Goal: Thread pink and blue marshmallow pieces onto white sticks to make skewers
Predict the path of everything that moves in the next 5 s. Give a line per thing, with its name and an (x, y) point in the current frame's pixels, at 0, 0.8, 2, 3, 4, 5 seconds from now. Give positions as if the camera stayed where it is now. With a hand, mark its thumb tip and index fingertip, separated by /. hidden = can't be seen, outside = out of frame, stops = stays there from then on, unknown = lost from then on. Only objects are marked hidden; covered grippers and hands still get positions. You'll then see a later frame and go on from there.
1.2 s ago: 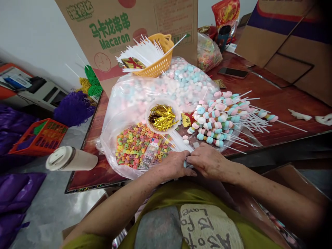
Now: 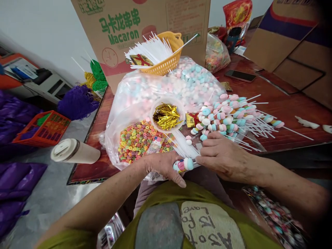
pink and blue marshmallow skewer: (185, 165) (184, 156) (173, 158) (172, 160) (156, 177) (148, 158)
clear printed candy wrapper: (178, 167) (179, 156) (167, 160) (173, 159) (155, 178) (148, 158)
left hand: (184, 188)/(181, 176) (177, 154)/(175, 152) (168, 174)/(170, 168) (176, 163)/(176, 168) (171, 169)/(166, 174) (153, 145)/(155, 149)
right hand: (202, 160)/(203, 165) (192, 158)/(200, 166) (197, 148)/(203, 154) (185, 147)/(195, 152) (171, 166)/(161, 165) (166, 120)/(168, 124)

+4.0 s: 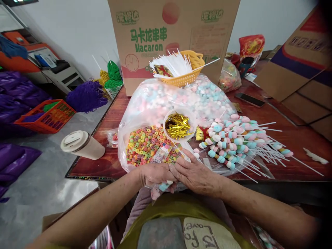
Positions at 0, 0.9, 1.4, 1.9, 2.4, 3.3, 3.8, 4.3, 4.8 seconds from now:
pink and blue marshmallow skewer: (164, 185) (158, 164) (169, 166) (173, 172) (170, 171) (172, 169) (173, 170) (175, 173) (176, 166)
clear printed candy wrapper: (164, 186) (158, 164) (169, 166) (173, 172) (170, 171) (172, 170) (173, 170) (175, 174) (176, 168)
gold twist tie: hidden hidden (179, 150) (180, 151) (182, 152) (176, 155) (173, 157) (177, 158) (176, 152)
left hand: (183, 179)/(175, 183) (165, 151)/(165, 155) (174, 153)/(175, 155) (180, 157)/(179, 164) (178, 156)/(179, 160) (178, 156)/(177, 157) (177, 160)/(178, 162) (177, 159)/(176, 162) (176, 155)/(172, 153)
right hand: (181, 176)/(170, 173) (179, 129)/(179, 132) (178, 159)/(176, 155) (180, 157)/(175, 145) (184, 154)/(182, 147) (183, 161)/(174, 159) (178, 160)/(179, 142) (178, 161)/(179, 168) (179, 155)/(182, 163)

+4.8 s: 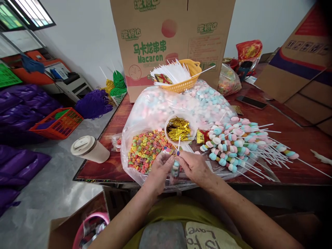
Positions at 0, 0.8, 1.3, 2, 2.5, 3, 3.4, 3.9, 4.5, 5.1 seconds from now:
pink and blue marshmallow skewer: (175, 169) (164, 161) (205, 166) hidden hidden hidden hidden hidden hidden hidden
clear printed candy wrapper: (175, 170) (164, 160) (205, 166) hidden hidden hidden hidden hidden hidden hidden
gold twist tie: (175, 155) (159, 174) hidden hidden hidden hidden hidden hidden hidden hidden
clear printed candy wrapper: (165, 151) (165, 151) (165, 151) (165, 151) (162, 163) (205, 162) (204, 162) (201, 153) (188, 148) (195, 154)
pink, white and blue marshmallow skewer: hidden hidden hidden hidden hidden hidden hidden hidden (216, 145) (215, 156)
left hand: (175, 158)/(172, 156) (160, 160)/(171, 173) (184, 172)/(179, 175) (150, 156)/(150, 157) (155, 160)/(153, 154) (183, 167)/(185, 172) (188, 167)/(185, 173) (184, 162)/(181, 171) (174, 159)/(177, 160) (174, 161)/(176, 163)
right hand: (177, 158)/(181, 165) (167, 166)/(170, 173) (203, 168)/(203, 162) (200, 169)/(204, 177) (187, 165)/(183, 159) (189, 166)/(186, 164) (193, 168)/(193, 163) (208, 146)/(210, 156) (249, 158)/(242, 153) (252, 174)/(245, 168)

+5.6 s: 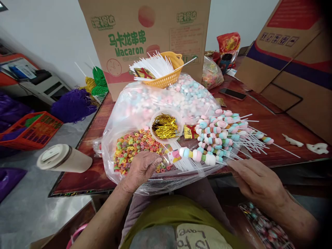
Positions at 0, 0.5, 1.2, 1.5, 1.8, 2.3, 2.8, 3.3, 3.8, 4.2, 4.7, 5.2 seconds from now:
clear printed candy wrapper: (169, 158) (170, 159) (167, 163) (167, 159) (168, 160) (169, 163) (167, 164) (172, 166) (178, 176) (177, 171) (171, 185) (172, 169)
pink, white and blue marshmallow skewer: (199, 156) (200, 154) (198, 164) (198, 163) (196, 159) (197, 164) (195, 166) (192, 167) (189, 176) (185, 170) (185, 180) (182, 171)
left hand: (160, 161)/(161, 163) (162, 163)/(162, 164) (160, 161)/(158, 164) (160, 163)/(158, 165) (159, 164)/(160, 163) (161, 163)/(160, 164) (159, 164)/(159, 164) (165, 167)/(162, 169) (186, 195)/(178, 182) (184, 195)/(184, 167) (168, 211)/(170, 196) (167, 169)/(168, 164)
right hand: (233, 170)/(227, 164) (230, 170)/(224, 164) (229, 177)/(222, 171) (229, 177)/(222, 171) (225, 176)/(218, 171) (225, 177)/(218, 174) (225, 182)/(218, 177) (221, 178)/(214, 176) (213, 175)/(210, 180) (204, 169)/(203, 174) (213, 172)/(204, 173) (203, 174)/(206, 181)

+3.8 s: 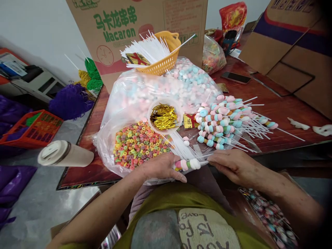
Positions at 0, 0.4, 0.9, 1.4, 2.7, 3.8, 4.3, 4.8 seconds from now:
clear printed candy wrapper: (178, 165) (177, 161) (171, 174) (172, 158) (171, 166) (159, 167) (166, 157) (167, 161)
pink, white and blue marshmallow skewer: (189, 165) (185, 159) (185, 169) (182, 160) (180, 164) (174, 163) (176, 157) (177, 163)
left hand: (187, 183)/(178, 171) (185, 183)/(184, 156) (169, 199)/(170, 185) (167, 159)/(168, 154) (176, 181)/(177, 169) (172, 179)/(180, 154) (161, 160)/(160, 154) (176, 172)/(174, 163)
right hand: (214, 163)/(211, 167) (204, 157)/(204, 162) (213, 160)/(204, 161) (203, 163)/(206, 169) (206, 160)/(199, 162) (196, 159)/(192, 163) (202, 160)/(200, 164) (203, 164)/(201, 169)

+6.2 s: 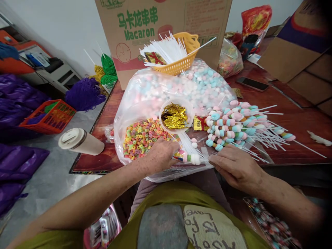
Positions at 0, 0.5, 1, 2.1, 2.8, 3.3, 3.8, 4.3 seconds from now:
clear printed candy wrapper: (179, 156) (188, 163) (184, 163) (159, 178) (152, 160) (154, 156) (159, 149) (158, 148)
pink, white and blue marshmallow skewer: (188, 158) (189, 163) (180, 164) (160, 178) (152, 160) (154, 156) (159, 149) (158, 148)
left hand: (177, 161)/(177, 152) (199, 182)/(191, 166) (187, 175)/(186, 171) (177, 177)/(175, 180) (157, 144)/(157, 145) (159, 140)/(158, 140) (162, 137)/(163, 136) (162, 136)/(162, 137)
right hand: (217, 162)/(213, 166) (199, 162)/(196, 165) (198, 158)/(181, 145) (179, 169)/(175, 168) (177, 123)/(176, 126) (176, 124)/(176, 128) (177, 119)/(176, 119) (179, 116)/(180, 115)

